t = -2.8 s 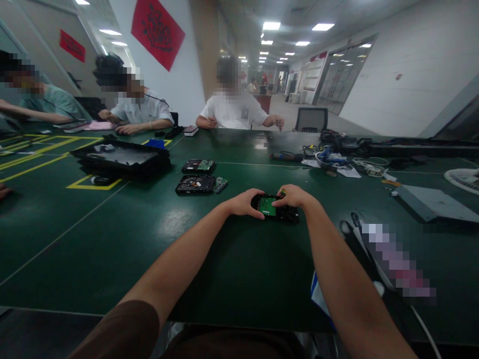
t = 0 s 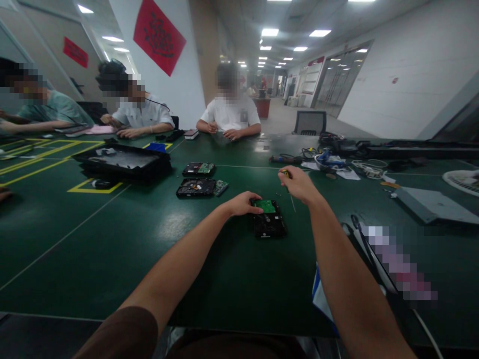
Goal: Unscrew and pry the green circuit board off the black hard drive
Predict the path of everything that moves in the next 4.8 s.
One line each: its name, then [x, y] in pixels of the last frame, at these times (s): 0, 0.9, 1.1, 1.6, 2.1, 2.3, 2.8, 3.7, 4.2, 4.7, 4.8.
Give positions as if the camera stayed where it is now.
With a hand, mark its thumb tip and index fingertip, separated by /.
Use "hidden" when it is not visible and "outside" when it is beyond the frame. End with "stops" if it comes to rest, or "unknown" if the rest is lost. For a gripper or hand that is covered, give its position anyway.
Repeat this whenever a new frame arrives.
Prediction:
yellow and black screwdriver: [288, 183] [274, 183] [274, 183] [271, 186] [270, 188] [269, 189] [271, 187] stops
right hand: [280, 174]/[279, 173] [271, 176]/[272, 175] [271, 177]/[271, 176] [270, 182]/[262, 176] [272, 186]/[263, 182] [273, 188]/[263, 184] [273, 185]/[265, 181] [274, 184]/[267, 179] [274, 182]/[272, 179] [270, 178]/[268, 178] [272, 173]/[267, 176]

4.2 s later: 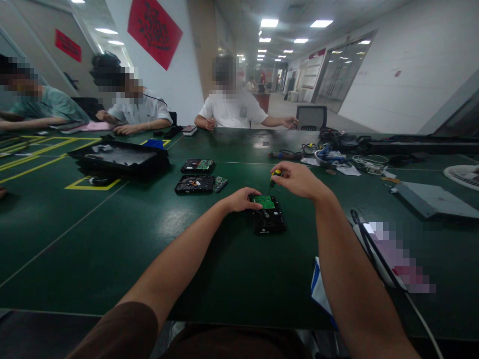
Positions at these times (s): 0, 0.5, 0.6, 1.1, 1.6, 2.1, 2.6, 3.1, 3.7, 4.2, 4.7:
right hand: [273, 177]/[272, 174] [269, 173]/[267, 174] [271, 168]/[266, 171] stops

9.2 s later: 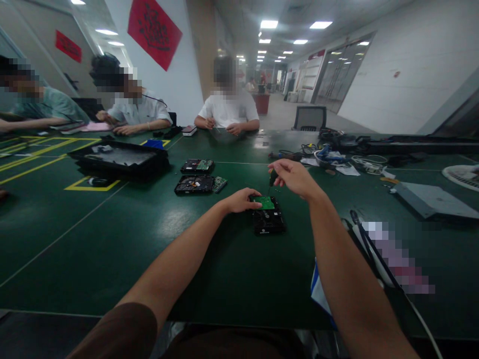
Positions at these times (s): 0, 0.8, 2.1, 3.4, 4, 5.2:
right hand: [273, 165]/[268, 169] [271, 167]/[275, 172] [274, 168]/[274, 163] stops

